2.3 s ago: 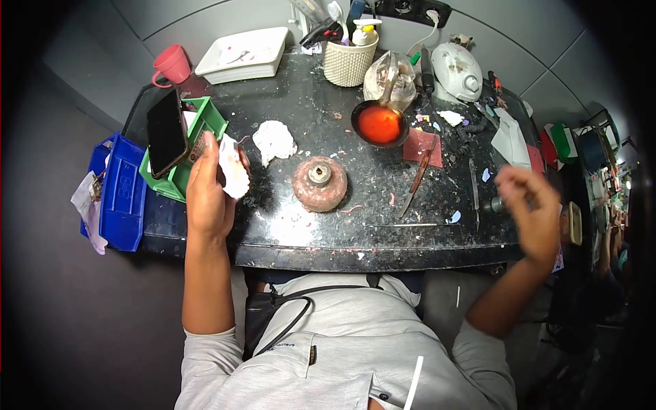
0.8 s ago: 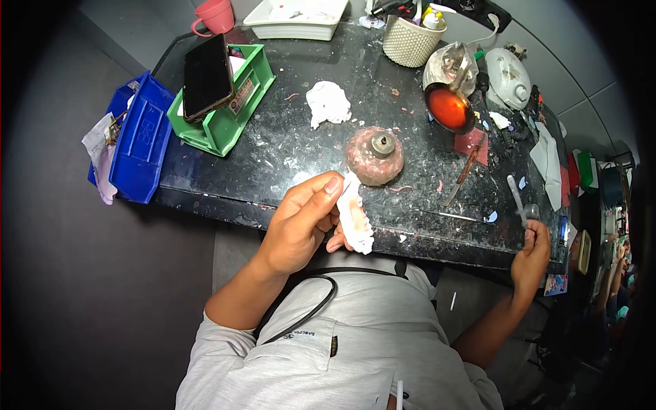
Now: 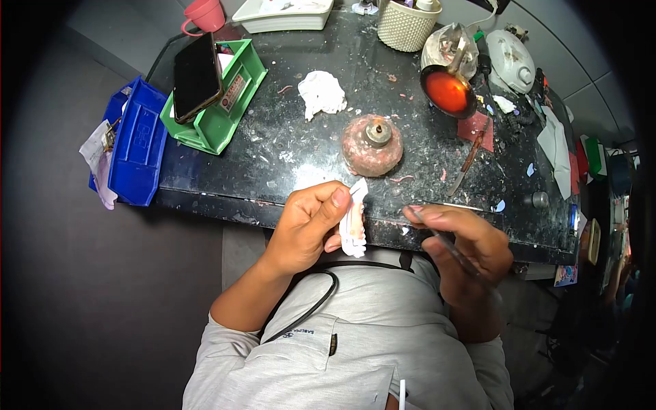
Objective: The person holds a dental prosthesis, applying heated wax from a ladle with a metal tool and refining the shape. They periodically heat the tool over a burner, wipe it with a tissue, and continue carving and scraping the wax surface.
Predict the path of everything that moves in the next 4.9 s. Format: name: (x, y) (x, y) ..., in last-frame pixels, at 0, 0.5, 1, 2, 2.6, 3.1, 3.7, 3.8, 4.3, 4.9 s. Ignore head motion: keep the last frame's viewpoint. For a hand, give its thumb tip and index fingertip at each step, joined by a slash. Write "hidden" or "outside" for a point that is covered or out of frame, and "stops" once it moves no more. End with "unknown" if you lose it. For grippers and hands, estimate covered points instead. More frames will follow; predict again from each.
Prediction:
flat metal wax carving tool: (453, 252) (419, 259) (420, 269) (416, 281) (420, 277) (419, 280) (416, 276) (420, 277) (436, 239) (435, 236)
left hand: (339, 186)/(355, 221) (343, 189)/(357, 226) (339, 200)/(357, 218) (347, 238)/(343, 213) (344, 232)/(346, 211) (343, 230)/(341, 213) (342, 226)/(344, 208) (341, 226)/(343, 208) (340, 200)/(356, 213) (348, 204)/(358, 218)
right hand: (421, 240)/(428, 220) (390, 252)/(396, 230) (379, 258)/(380, 242) (381, 248)/(387, 236) (389, 245)/(395, 233) (385, 244)/(389, 234) (392, 241)/(389, 227) (396, 236)/(395, 222) (412, 236)/(401, 229) (414, 236)/(399, 230)

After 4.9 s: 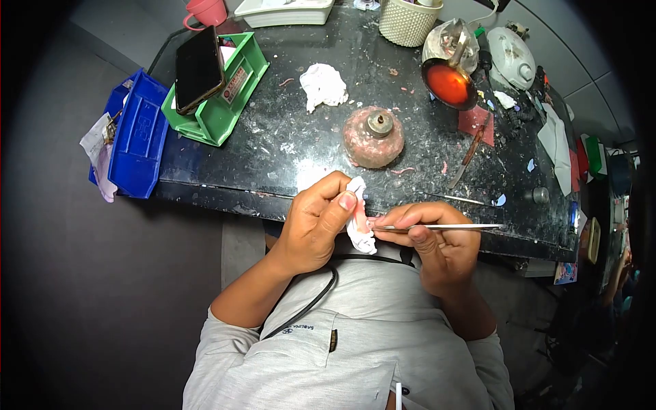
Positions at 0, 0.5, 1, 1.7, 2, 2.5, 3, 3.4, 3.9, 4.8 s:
white dental cast with pink wax denture: (360, 216) (365, 204) (364, 200) (364, 200) (365, 200) (366, 199) (367, 204) (367, 208) (367, 208) (361, 207)
flat metal wax carving tool: (437, 227) (488, 219) (428, 263) (429, 261) (430, 260) (427, 259) (440, 224) (437, 224) (436, 225) (438, 219)
left hand: (349, 194)/(360, 208) (340, 206)/(353, 184) (346, 215)/(351, 187) (343, 212)/(350, 192) (343, 211)/(351, 191) (345, 208)/(352, 188) (346, 190)/(363, 191) (354, 190)/(364, 196) (353, 190)/(364, 197) (344, 186)/(363, 192)
right hand: (416, 226)/(401, 220) (462, 210)/(463, 199) (399, 227)/(399, 219) (398, 229)/(400, 218) (398, 228)/(401, 218) (399, 224)/(401, 214) (407, 218)/(404, 211) (408, 221)/(398, 215) stops

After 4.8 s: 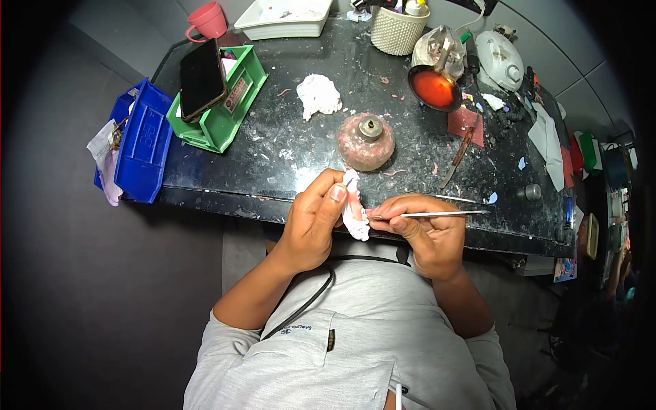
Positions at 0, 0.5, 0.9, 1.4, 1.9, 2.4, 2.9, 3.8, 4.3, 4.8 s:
white dental cast with pink wax denture: (355, 206) (351, 203) (360, 206) (361, 205) (358, 203) (359, 203) (363, 202) (361, 203) (356, 219) (352, 221)
flat metal wax carving tool: (427, 214) (473, 193) (431, 227) (427, 220) (426, 220) (484, 194) (440, 226) (431, 226) (425, 245) (418, 251)
left hand: (338, 186)/(357, 192) (333, 182)/(354, 192) (339, 191)/(357, 191) (340, 193)/(356, 189) (336, 190)/(355, 192) (335, 192)/(355, 181) (342, 193)/(358, 182) (339, 192)/(356, 187) (343, 195)/(360, 205) (343, 196)/(360, 207)
right hand: (396, 218)/(387, 213) (436, 192)/(430, 189) (399, 220)/(394, 210) (394, 220)/(385, 212) (394, 221)/(385, 214) (460, 186)/(450, 181) (409, 219)/(405, 211) (397, 220)/(390, 213) (384, 238)/(381, 226) (377, 246)/(373, 234)

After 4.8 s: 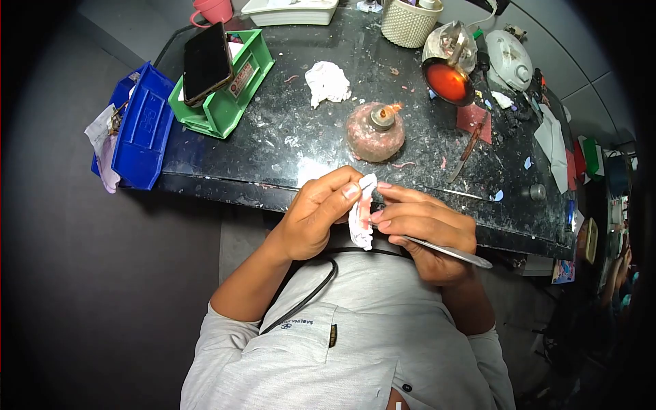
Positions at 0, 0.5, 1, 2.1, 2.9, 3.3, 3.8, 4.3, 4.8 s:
white dental cast with pink wax denture: (362, 212) (365, 212) (371, 194) (356, 212) (354, 209) (358, 209) (355, 203) (351, 202) (353, 213)
flat metal wax carving tool: (429, 245) (433, 246) (492, 189) (418, 257) (418, 259) (422, 256) (470, 217) (512, 164) (434, 236)
left hand: (353, 186)/(370, 198) (359, 187)/(370, 198) (350, 178)/(370, 181) (352, 180)/(378, 182) (349, 181)/(374, 180) (355, 184)/(377, 180) (348, 175)/(374, 173) (346, 177)/(375, 170) (354, 184)/(380, 187)
right hand: (387, 239)/(384, 226) (389, 240)/(388, 228) (458, 179)/(455, 176) (382, 240)/(380, 224) (382, 244)/(377, 232) (385, 236)/(380, 224) (431, 205)/(431, 196) (495, 155)/(494, 155) (397, 220)/(399, 212)

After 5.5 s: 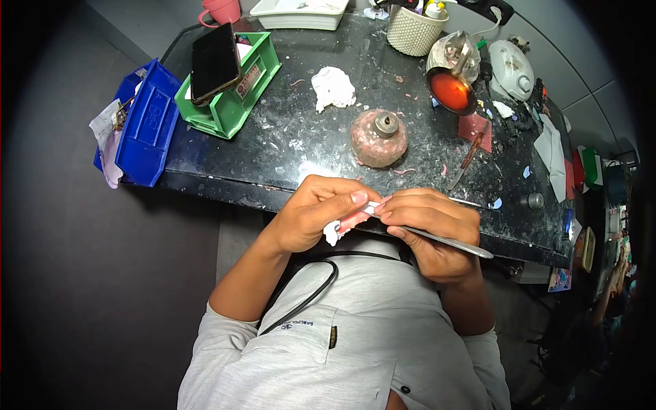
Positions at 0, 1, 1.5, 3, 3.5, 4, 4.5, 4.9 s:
white dental cast with pink wax denture: (350, 221) (352, 220) (353, 220) (357, 216) (358, 218) (379, 208) stops
flat metal wax carving tool: (432, 237) (430, 242) (430, 248) (427, 251) (432, 247) (436, 236) (424, 248) (426, 246)
left hand: (362, 193)/(381, 203) (362, 196)/(380, 206) (362, 195)/(385, 202) (360, 192)/(382, 195) (364, 192)/(384, 194) (369, 202)/(367, 179) stops
right hand: (390, 227)/(391, 218) (391, 225)/(393, 219) (395, 226)/(396, 220) (399, 221)/(398, 215) (395, 221)/(397, 215) (405, 214)/(405, 203) (394, 219)/(393, 210) (395, 218)/(394, 209)

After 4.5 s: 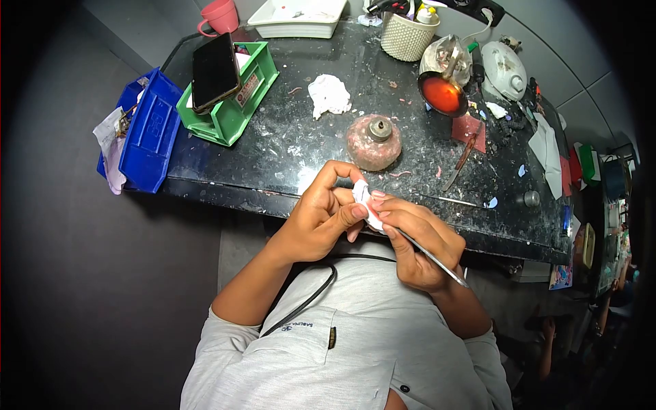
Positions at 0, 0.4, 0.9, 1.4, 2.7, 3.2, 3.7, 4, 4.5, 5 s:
white dental cast with pink wax denture: (369, 207) (371, 208) (371, 210) (349, 219) (367, 211) (362, 213) (360, 213) (360, 213) (350, 209) (356, 214)
flat metal wax carving tool: (419, 246) (421, 244) (432, 239) (424, 244) (422, 241) (422, 243) (419, 242) (423, 240) (490, 201) (453, 232)
left hand: (366, 204)/(362, 182) (366, 206)/(362, 184) (360, 199)/(366, 182) (352, 193)/(376, 195) (357, 196)/(369, 177) (354, 193)/(372, 181) (352, 193)/(371, 182) (352, 190)/(373, 180) (347, 187)/(375, 181) (354, 192)/(379, 190)
right hand: (389, 219)/(388, 210) (390, 218)/(389, 209) (393, 221)/(392, 212) (387, 224)/(388, 218) (386, 219)/(387, 212) (381, 223)/(382, 215) (381, 222)/(383, 215) (382, 222)/(384, 212) (452, 184)/(454, 181) (422, 214)/(415, 201)

